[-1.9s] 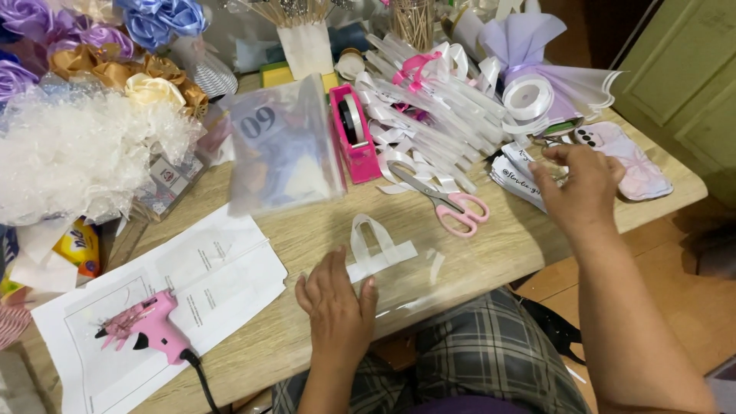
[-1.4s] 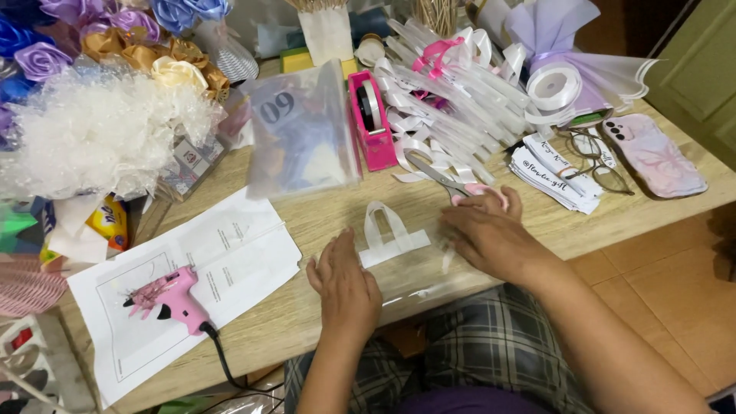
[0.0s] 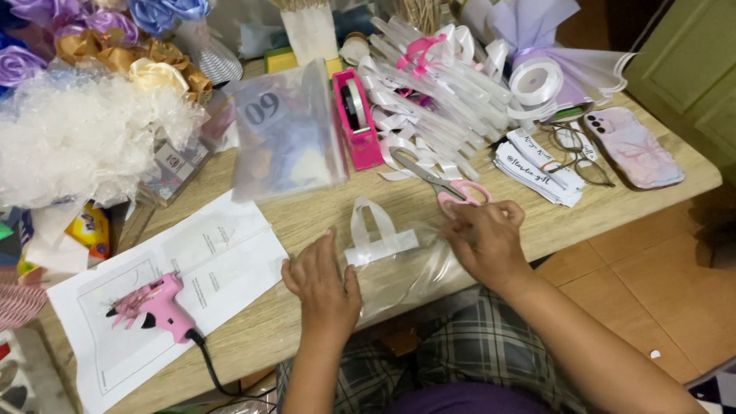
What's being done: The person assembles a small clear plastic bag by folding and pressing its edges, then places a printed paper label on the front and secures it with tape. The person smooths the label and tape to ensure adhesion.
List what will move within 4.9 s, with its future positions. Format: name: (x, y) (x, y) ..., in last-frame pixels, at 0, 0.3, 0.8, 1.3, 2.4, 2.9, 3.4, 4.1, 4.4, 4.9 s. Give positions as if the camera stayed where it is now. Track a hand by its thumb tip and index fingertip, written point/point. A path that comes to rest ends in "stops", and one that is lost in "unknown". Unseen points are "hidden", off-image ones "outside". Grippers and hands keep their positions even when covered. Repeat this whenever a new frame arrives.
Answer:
bundle of printed paper labels: (537, 155) (537, 155) (521, 151) (514, 153) (351, 275) (352, 271) (350, 271) (336, 267) stops
clear plastic bag with ribbon handle: (393, 270) (391, 271) (387, 270) (388, 271) (350, 309) stops
left hand: (349, 271)/(331, 233) (347, 271)/(334, 231) (346, 271)/(333, 232) (351, 268)/(341, 237) (354, 265)/(352, 287) (352, 264)/(354, 285) (351, 264)/(355, 282) (363, 280)/(340, 235) (352, 269)/(341, 233) (352, 270)/(345, 235)
right hand: (444, 232)/(451, 208) (479, 187)/(488, 164) (522, 170)/(534, 148) (505, 177)/(526, 153) (365, 262)/(359, 233) (366, 257)/(367, 230) (372, 259)/(370, 253) (357, 256)/(351, 254) (356, 252)/(351, 252) (352, 249)/(349, 249)

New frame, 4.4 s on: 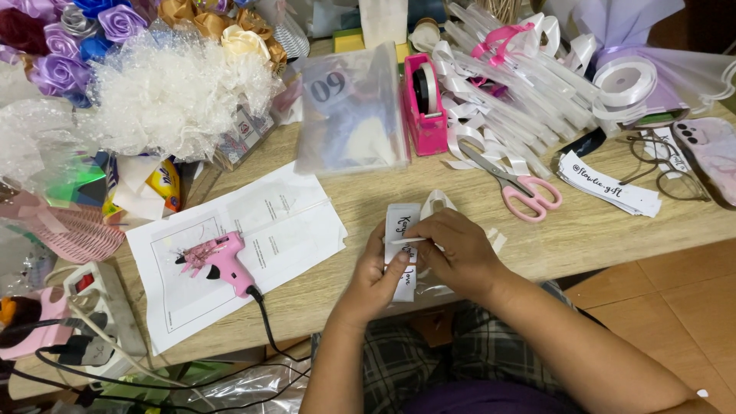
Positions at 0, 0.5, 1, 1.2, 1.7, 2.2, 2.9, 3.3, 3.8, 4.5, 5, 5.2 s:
bundle of printed paper labels: (401, 248) (400, 247) (398, 250) (396, 248) (395, 257) (397, 257) (395, 262) (395, 258) (391, 252) (396, 262) (392, 254) (386, 246)
single printed paper label: hidden hidden hidden hidden hidden hidden hidden hidden (407, 254) (413, 262) (479, 191) (466, 236)
left hand: (402, 252)/(394, 216) (403, 253)/(397, 218) (401, 256)/(394, 217) (397, 252)/(391, 215) (353, 259)/(394, 222) (361, 258)/(402, 223) (370, 261)/(396, 221) (370, 246)/(391, 217) stops
right hand: (412, 236)/(406, 235) (407, 232)/(404, 232) (405, 231)/(399, 230) (409, 227)/(404, 226) (405, 237)/(400, 233) (414, 223)/(409, 222) (411, 233)/(403, 228) (418, 219)/(415, 219) (423, 244)/(412, 244) (408, 281)/(407, 231) (470, 197)/(491, 179) (452, 240)/(449, 232)

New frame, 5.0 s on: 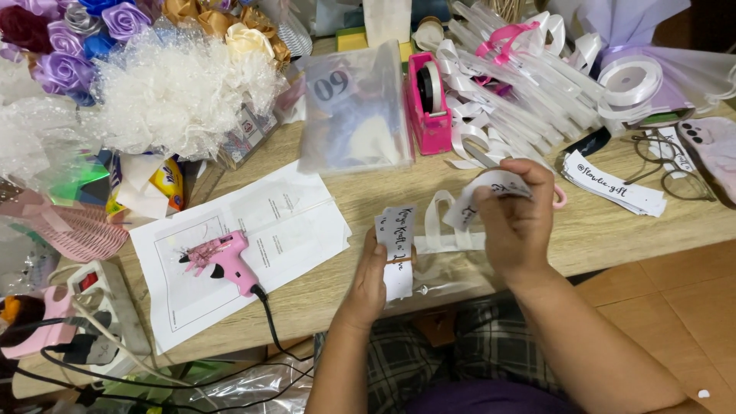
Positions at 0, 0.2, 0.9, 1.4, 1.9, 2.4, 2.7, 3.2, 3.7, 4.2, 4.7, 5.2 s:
bundle of printed paper labels: (396, 252) (389, 244) (384, 235) (488, 167) (605, 162) stops
single printed paper label: (483, 189) (470, 235) (434, 238) (539, 186) (663, 153) (498, 233) (484, 222) (442, 215) (409, 232) stops
clear plastic bag with ribbon handle: (444, 270) (444, 270) (444, 270) (444, 270) (453, 275) (449, 269) (436, 269) (430, 271) (420, 253) (415, 241) (417, 235) (418, 227)
left hand: (377, 247)/(400, 223) (379, 246)/(396, 224) (381, 244)/(362, 222) (383, 245)/(367, 208) (427, 271)/(421, 238) (399, 283)/(411, 251) (394, 279)/(403, 252) (397, 279)/(404, 248) (439, 279)/(411, 242) (445, 281)/(407, 242) (454, 282)/(419, 237) (465, 285)/(424, 233)
right hand: (474, 195)/(496, 176) (455, 238)/(453, 231) (413, 260)/(414, 227) (509, 201)/(519, 160) (624, 168)/(664, 136) (511, 240)/(483, 202) (493, 232)/(483, 190) (451, 210)/(434, 201) (416, 228)/(405, 210) (427, 260)/(427, 240) (430, 260)/(434, 235) (435, 264)/(434, 236)

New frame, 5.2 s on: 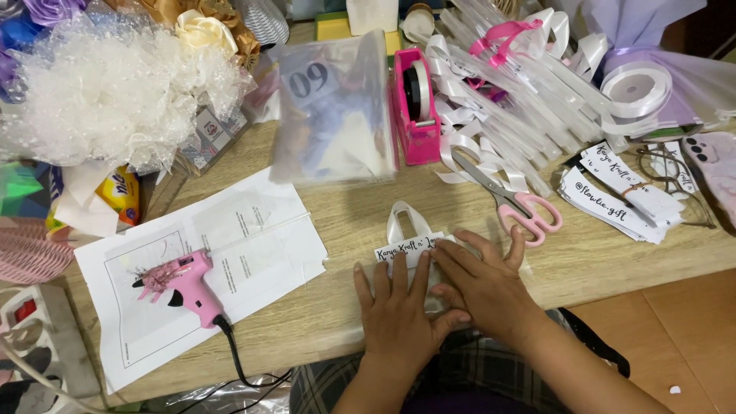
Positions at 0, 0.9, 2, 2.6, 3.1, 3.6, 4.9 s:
left hand: (470, 314)/(425, 253) (471, 312)/(430, 250) (435, 296)/(423, 254) (437, 291)/(420, 252) (434, 285)/(418, 245) (433, 285)/(417, 246) (431, 291)/(417, 250)
right hand: (436, 286)/(435, 255) (432, 289)/(439, 251) (454, 240)/(452, 208) (442, 114)/(440, 117) (439, 94)/(438, 104) (424, 111)/(423, 119) (428, 124)/(425, 128)

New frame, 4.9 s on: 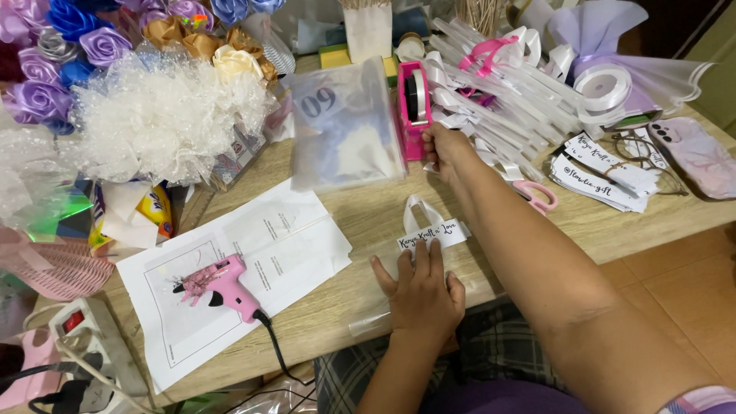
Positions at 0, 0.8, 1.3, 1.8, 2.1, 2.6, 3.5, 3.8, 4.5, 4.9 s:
left hand: (450, 277)/(433, 241) (452, 276)/(436, 240) (451, 276)/(434, 241) (449, 274)/(440, 240) (450, 267)/(435, 239) (440, 256)/(428, 248) (435, 257)/(433, 258) (436, 259)/(434, 259) (439, 266)/(436, 266) (439, 269)/(437, 275)
right hand: (428, 134)/(426, 137) (434, 152)/(439, 164) (459, 216)/(457, 224) (463, 217)/(462, 229) (451, 230)/(441, 232) (464, 255)/(440, 249) (454, 274)/(451, 230) (453, 267)/(450, 228) (460, 252)/(470, 247) (515, 197)/(521, 189)

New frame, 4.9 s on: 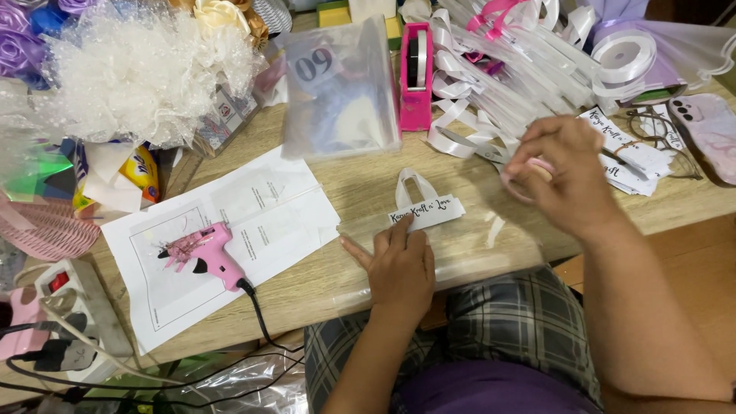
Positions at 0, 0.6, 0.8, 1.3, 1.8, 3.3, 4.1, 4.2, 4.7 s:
single printed paper label: (424, 213) (422, 215) (419, 212) (417, 213) (419, 217) (412, 219) stops
left hand: (425, 246)/(423, 252) (425, 247)/(422, 251) (423, 245)/(419, 252) (419, 248)/(419, 251) (422, 249)/(421, 252) (452, 259)/(430, 223) stops
right hand: (509, 172)/(516, 165) (424, 109)/(435, 112) (405, 100)/(414, 108) (409, 124)/(416, 111) (444, 241)/(421, 220) (446, 212)/(446, 209) (444, 214)/(444, 210) stops

